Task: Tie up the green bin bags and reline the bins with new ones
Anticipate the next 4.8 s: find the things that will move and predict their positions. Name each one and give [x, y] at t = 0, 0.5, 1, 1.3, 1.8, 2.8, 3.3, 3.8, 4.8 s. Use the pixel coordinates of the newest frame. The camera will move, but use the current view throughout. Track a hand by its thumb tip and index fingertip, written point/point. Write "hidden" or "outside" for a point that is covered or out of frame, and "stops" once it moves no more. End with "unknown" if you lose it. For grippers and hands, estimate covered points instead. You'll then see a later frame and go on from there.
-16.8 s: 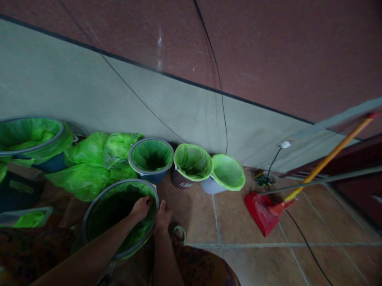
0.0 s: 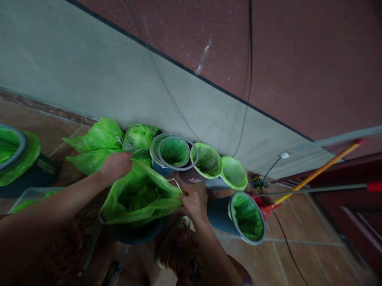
green drawstring bin bag: [141, 197] [141, 195] [142, 189] [142, 188] [143, 188] [143, 188] [142, 195] [142, 190] [148, 193]
right hand: [181, 197]/[179, 193] [170, 198]/[165, 189] [168, 204]/[164, 202] [170, 204]/[164, 201] [169, 200]/[166, 206] [152, 209]/[156, 212] [156, 207]/[156, 209] [156, 207]/[157, 208] [171, 187]/[168, 189]

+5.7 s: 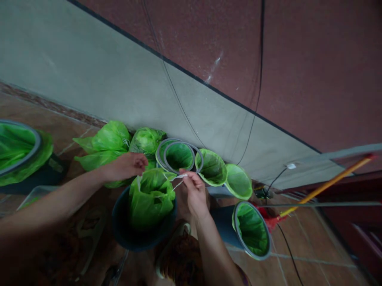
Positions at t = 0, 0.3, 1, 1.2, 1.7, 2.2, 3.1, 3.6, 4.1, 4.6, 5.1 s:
green drawstring bin bag: [152, 199] [151, 210] [154, 216] [154, 211] [154, 215] [152, 211] [151, 213] [153, 208] [153, 212] stops
left hand: [143, 174]/[146, 170] [162, 159]/[163, 150] [176, 194]/[173, 203] [168, 182]/[167, 189] [178, 197]/[174, 206] [169, 187]/[165, 192] [169, 181]/[175, 183] [161, 179]/[156, 186] [173, 181]/[167, 187] [177, 184]/[171, 189] [168, 187]/[168, 188]
right hand: [185, 176]/[184, 177] [195, 174]/[191, 176] [198, 169]/[193, 173] [196, 171]/[194, 168] [187, 170]/[181, 168] [172, 195]/[168, 202] [167, 186]/[164, 185] [188, 186]/[182, 187] [173, 185]/[173, 190] [174, 182]/[169, 181] [171, 193]/[170, 195]

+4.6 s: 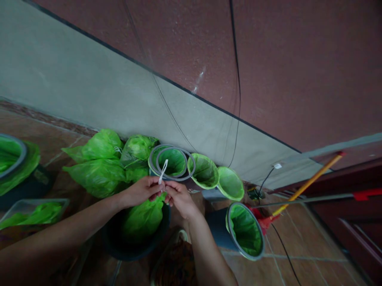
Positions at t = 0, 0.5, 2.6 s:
green drawstring bin bag: [144, 218] [144, 217] [130, 223]
left hand: [168, 187]/[163, 193] [160, 191]/[160, 192] [157, 191]/[157, 196]
right hand: [165, 185]/[161, 185] [163, 196]/[162, 199] [144, 221]/[153, 181]

